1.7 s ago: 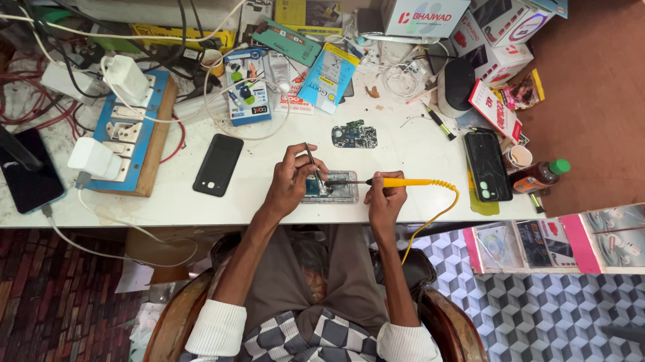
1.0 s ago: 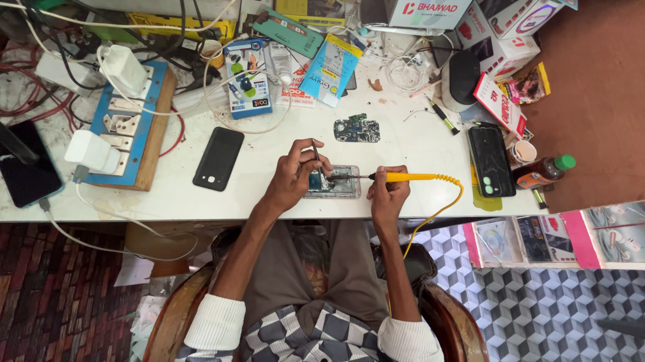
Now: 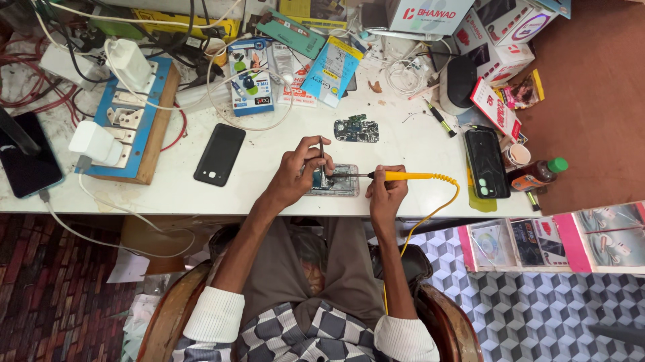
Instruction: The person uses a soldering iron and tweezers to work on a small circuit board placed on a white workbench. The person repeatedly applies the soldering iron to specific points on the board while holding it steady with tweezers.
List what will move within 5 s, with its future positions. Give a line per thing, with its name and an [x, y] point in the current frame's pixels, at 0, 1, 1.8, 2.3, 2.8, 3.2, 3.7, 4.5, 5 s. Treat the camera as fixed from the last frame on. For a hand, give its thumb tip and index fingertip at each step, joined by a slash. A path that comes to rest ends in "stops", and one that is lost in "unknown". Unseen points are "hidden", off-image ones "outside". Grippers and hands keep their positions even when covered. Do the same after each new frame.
left hand: [323, 160]/[329, 144] [324, 163]/[330, 159] [321, 161]/[326, 155] [323, 164]/[328, 161] [318, 167]/[322, 140] [322, 166]/[324, 127] [322, 158]/[317, 130] [326, 163]/[335, 127] [325, 161]/[335, 126]

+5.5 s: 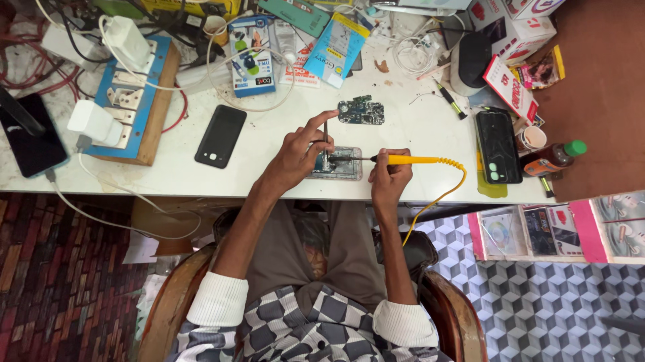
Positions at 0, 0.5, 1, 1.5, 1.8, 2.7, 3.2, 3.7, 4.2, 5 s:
metal tweezers: [326, 140] [323, 140] [321, 143] [315, 141] [317, 141] [317, 140] [330, 142] [307, 147] [307, 144] [313, 141]
left hand: [326, 145]/[335, 109] [324, 145]/[331, 115] [322, 147]/[327, 116] [319, 139]/[314, 107] [321, 140]/[317, 109] [324, 142]/[319, 110] [329, 150]/[336, 141] [318, 150]/[317, 143] [313, 143]/[314, 140] [316, 145]/[321, 140]

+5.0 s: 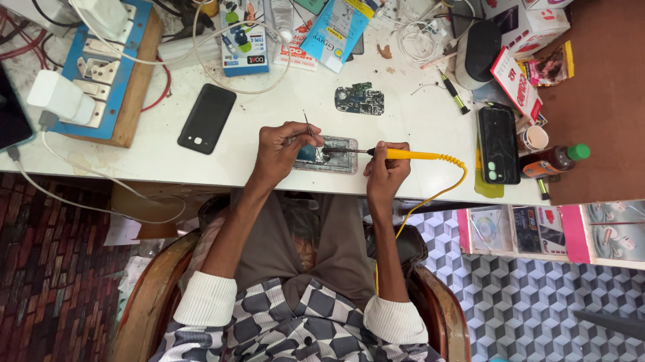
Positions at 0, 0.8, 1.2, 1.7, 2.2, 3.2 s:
yellow soldering iron: [393, 153] [393, 154] [397, 152] [399, 149] [411, 148] [401, 151]
left hand: [312, 136]/[318, 131] [319, 138]/[323, 135] [322, 139]/[322, 132] [326, 141]/[328, 134] [321, 144]/[322, 138] [320, 138]/[322, 131]
right hand: [382, 142]/[382, 149] [382, 143]/[382, 150] [384, 141]/[383, 149] [387, 139]/[385, 148] [400, 135]/[395, 145] [389, 140]/[390, 149]

